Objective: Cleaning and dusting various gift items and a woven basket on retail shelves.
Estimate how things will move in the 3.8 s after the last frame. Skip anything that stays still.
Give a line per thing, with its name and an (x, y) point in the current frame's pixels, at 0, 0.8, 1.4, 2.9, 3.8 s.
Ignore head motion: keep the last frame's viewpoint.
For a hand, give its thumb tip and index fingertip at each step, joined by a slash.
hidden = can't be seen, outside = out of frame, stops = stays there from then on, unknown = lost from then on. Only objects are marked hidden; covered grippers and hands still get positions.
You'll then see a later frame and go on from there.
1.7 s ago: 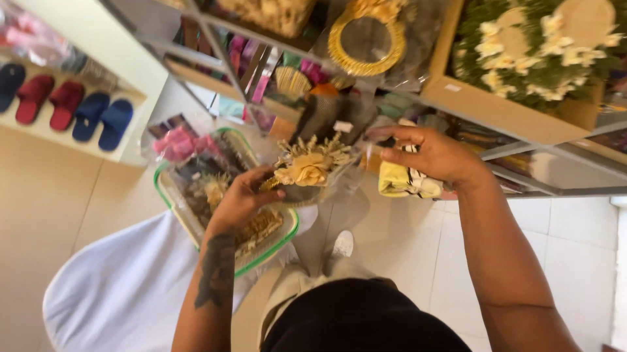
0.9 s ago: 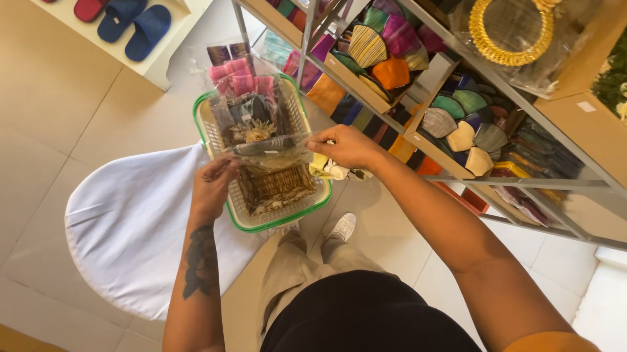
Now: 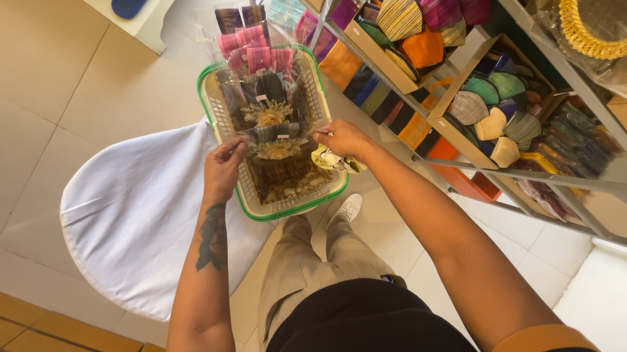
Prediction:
yellow patterned cloth: (333, 160) (326, 157) (349, 179) (568, 203) (614, 226)
bagged gold flower medallion with dark ribbon: (277, 145) (276, 137) (266, 127) stops
bagged gold flower medallion with dark ribbon: (594, 27) (594, 27) (594, 27) (543, 67) (456, 124)
left hand: (243, 146)/(247, 139) (239, 137)/(228, 122) (326, 145)/(335, 141) (513, 133)/(514, 133) (452, 169)/(462, 152)
right hand: (314, 138)/(316, 136) (310, 133)/(312, 114) (366, 179)/(363, 161) (623, 164)/(582, 158) outside/(619, 189)

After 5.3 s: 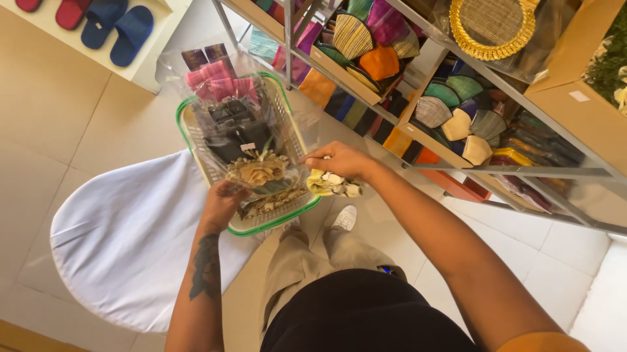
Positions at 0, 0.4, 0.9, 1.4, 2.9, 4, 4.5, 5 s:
yellow patterned cloth: (332, 184) (303, 187) (298, 191) (300, 183) (452, 186) (456, 213) (456, 216) (486, 102)
bagged gold flower medallion with dark ribbon: (257, 168) (244, 173) (235, 177) (238, 169) (343, 179) stops
bagged gold flower medallion with dark ribbon: (493, 22) (493, 22) (493, 22) (493, 22) (493, 22) (432, 107) (414, 123) (395, 162)
left hand: (249, 190)/(251, 184) (230, 197)/(233, 187) (228, 193)/(227, 191) (227, 175)/(223, 166) (435, 28)/(431, 38) (405, 73)/(416, 81) (422, 90)/(430, 84) (405, 133)/(408, 136)
right hand: (307, 165)/(301, 162) (278, 170)/(276, 167) (278, 173)/(277, 170) (283, 162)/(284, 154) (475, 158)/(459, 151) (490, 194)/(463, 172) (470, 186)/(456, 182) (490, 93)/(498, 64)

